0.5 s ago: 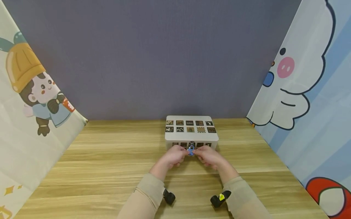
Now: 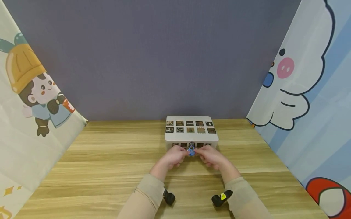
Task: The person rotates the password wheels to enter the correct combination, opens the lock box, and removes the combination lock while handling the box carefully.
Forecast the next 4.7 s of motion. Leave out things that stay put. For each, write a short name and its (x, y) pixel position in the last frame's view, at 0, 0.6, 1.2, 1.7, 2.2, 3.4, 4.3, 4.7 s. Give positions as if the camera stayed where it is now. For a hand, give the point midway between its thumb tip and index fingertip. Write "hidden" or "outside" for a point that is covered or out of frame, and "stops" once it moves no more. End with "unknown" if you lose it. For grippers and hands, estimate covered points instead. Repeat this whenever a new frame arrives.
right hand: (196, 154) (201, 150) (201, 149) (198, 153) (195, 155) stops

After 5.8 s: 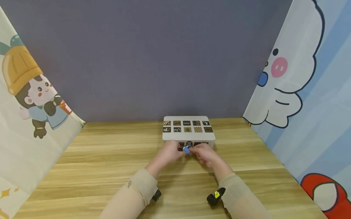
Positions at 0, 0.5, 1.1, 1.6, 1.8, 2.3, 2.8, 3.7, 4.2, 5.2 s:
small blue combination padlock: (186, 150) (186, 149) (186, 150) (186, 150) (186, 149) (186, 149) (188, 149) (192, 149) (193, 147) (193, 142)
left hand: (184, 155) (186, 156) (186, 156) (186, 156) (186, 156) (185, 155) (187, 156) (192, 156) (193, 154) (192, 141)
right hand: (191, 152) (191, 152) (191, 152) (190, 152) (190, 152) (190, 152) (192, 152) (197, 152) (198, 150) (198, 142)

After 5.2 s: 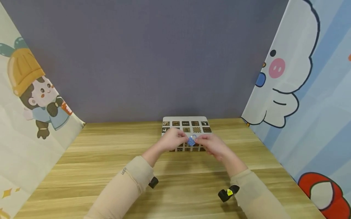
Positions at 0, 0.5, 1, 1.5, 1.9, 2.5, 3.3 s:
small blue combination padlock: (191, 142) (191, 141) (189, 147) (187, 151) (185, 157) (184, 165) (183, 172)
left hand: (190, 141) (189, 142) (186, 147) (184, 152) (183, 159) (178, 166) (178, 172)
right hand: (196, 142) (197, 141) (194, 146) (191, 150) (190, 156) (188, 163) (188, 171)

